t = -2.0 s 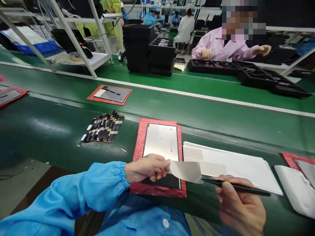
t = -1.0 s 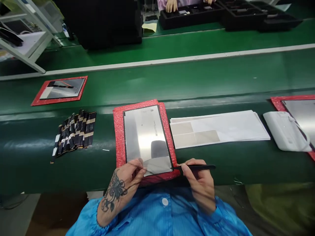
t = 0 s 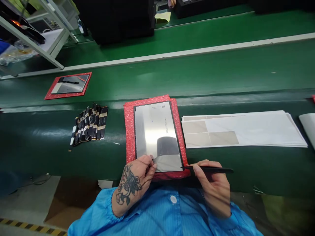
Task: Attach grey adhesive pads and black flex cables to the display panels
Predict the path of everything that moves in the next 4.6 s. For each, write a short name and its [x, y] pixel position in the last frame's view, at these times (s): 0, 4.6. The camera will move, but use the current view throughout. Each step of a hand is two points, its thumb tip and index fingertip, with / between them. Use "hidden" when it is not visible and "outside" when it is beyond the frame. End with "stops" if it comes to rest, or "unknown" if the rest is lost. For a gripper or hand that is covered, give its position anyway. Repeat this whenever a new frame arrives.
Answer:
left hand: [154, 164]/[152, 172] [143, 150]/[137, 154]

